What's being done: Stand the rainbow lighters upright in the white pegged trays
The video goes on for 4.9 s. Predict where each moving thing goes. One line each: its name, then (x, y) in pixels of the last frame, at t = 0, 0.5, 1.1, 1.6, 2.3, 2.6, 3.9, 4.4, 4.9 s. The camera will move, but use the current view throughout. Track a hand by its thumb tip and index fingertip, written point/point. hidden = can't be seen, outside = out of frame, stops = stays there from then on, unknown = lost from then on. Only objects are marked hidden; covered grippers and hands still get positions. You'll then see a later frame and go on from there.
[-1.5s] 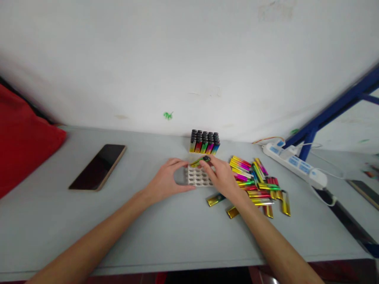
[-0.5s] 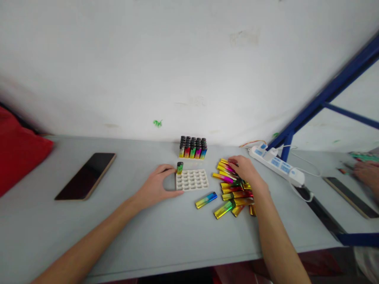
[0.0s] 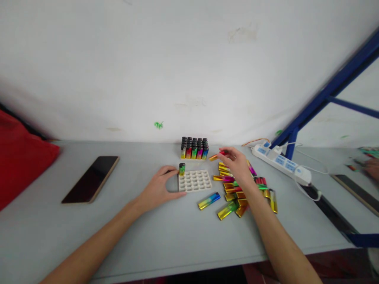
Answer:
red and gold lighter: (217, 155) (209, 161) (207, 167) (191, 177) (184, 174) stops
blue and gold lighter: (209, 201) (209, 201) (209, 201) (209, 201) (209, 201) (209, 201) (201, 170) (199, 175) (200, 166)
right hand: (216, 153)/(218, 151) (205, 155)/(206, 164) (196, 159)/(204, 171) (185, 170)/(198, 180) (181, 175)/(188, 176) (193, 175)/(196, 178) (196, 160)/(192, 164) (195, 159)/(199, 182) (198, 162)/(194, 169)

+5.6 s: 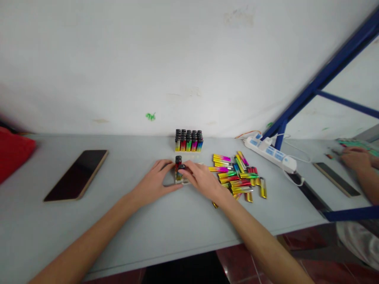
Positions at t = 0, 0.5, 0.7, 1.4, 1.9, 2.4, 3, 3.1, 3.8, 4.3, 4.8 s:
white pegged tray: (186, 177) (186, 176) (185, 176) (191, 172) (190, 171) (193, 169) (190, 170) (190, 170) (190, 170) (188, 170) (193, 168)
green and gold lighter: (216, 204) (216, 204) (216, 204) (217, 198) (206, 149) (211, 150) (202, 155) (200, 155) (187, 167) stops
left hand: (182, 185)/(180, 167) (182, 184)/(179, 166) (182, 184)/(178, 167) (183, 184)/(180, 166) (182, 181)/(178, 165) (187, 175)/(181, 166) (186, 178)/(178, 168) stops
right hand: (176, 172)/(179, 172) (176, 168)/(179, 168) (171, 172)/(179, 171) (217, 198)/(214, 197) (198, 141)/(200, 149) (196, 145)/(204, 162) (190, 152)/(199, 166) (190, 152)/(197, 165) (182, 168)/(184, 170) (181, 167)/(188, 166) (247, 193)/(241, 188)

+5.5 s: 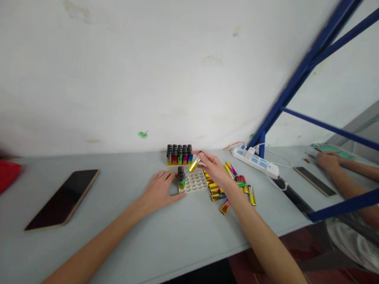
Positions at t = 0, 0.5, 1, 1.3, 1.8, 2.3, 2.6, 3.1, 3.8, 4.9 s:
white pegged tray: (193, 182) (187, 185) (185, 182) (185, 181) (183, 183) (186, 181) (186, 181) (187, 178) (183, 187) (183, 188)
silver and gold lighter: (196, 162) (193, 164) (197, 167) (198, 169) (184, 174) (180, 182) (171, 189) stops
magenta and gold lighter: hidden hidden hidden hidden hidden hidden hidden (216, 178) (202, 166) (188, 170)
left hand: (185, 192)/(176, 182) (179, 195)/(172, 184) (179, 192)/(170, 183) (180, 190)/(171, 181) (181, 192)/(172, 181) (179, 192)/(173, 180) (178, 191)/(172, 180) (181, 189)/(172, 179) (173, 197)/(171, 184) (174, 197)/(170, 186)
right hand: (198, 153)/(193, 157) (193, 159)/(185, 157) (189, 164)/(197, 180) (189, 167)/(196, 179) (180, 175)/(189, 185) (175, 188)/(180, 188) (189, 179)/(192, 184) (217, 180)/(213, 179) (199, 156)/(199, 154) (183, 162)/(185, 176)

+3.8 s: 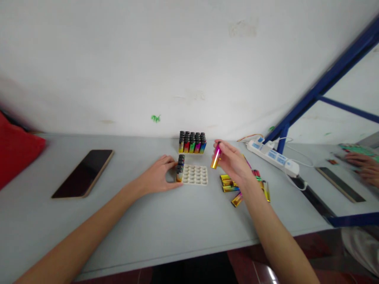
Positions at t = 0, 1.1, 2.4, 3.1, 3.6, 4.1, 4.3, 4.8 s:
magenta and gold lighter: (216, 156) (202, 158) (193, 164) stops
green and gold lighter: hidden hidden hidden hidden (249, 176) (251, 169) (248, 163) (206, 159)
right hand: (214, 144)/(214, 143) (197, 150)/(197, 164) (186, 164)/(194, 170) (219, 156)/(217, 159) (259, 171)/(255, 169) (253, 171)/(253, 169) (250, 154)/(245, 154) (196, 152)/(204, 167)

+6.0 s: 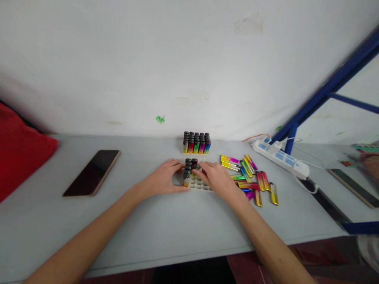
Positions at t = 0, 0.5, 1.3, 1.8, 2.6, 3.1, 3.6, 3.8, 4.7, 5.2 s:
magenta and gold lighter: (230, 159) (230, 159) (215, 159) (215, 156) (210, 161) (200, 170) (197, 169) stops
right hand: (192, 171)/(198, 175) (225, 153)/(222, 146) (209, 155)/(210, 152) (207, 152)/(204, 162) (202, 161)/(203, 167) (195, 173)/(199, 177) (192, 174)/(203, 181) (214, 159)/(217, 165) (220, 150)/(217, 153) (219, 146)/(218, 166)

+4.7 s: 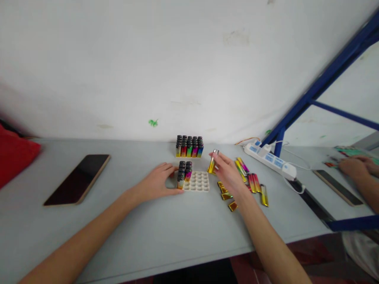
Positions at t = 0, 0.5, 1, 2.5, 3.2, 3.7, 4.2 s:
silver and gold lighter: (213, 162) (212, 166) (209, 169) (186, 175) (187, 178) stops
magenta and gold lighter: (243, 166) (243, 166) (243, 166) (243, 166) (243, 164) (245, 158) (214, 164)
right hand: (212, 154)/(210, 156) (211, 150)/(211, 170) (207, 154)/(210, 175) (180, 180)/(190, 181) (242, 163)/(243, 164) (243, 157)/(241, 158) (217, 154)/(210, 163)

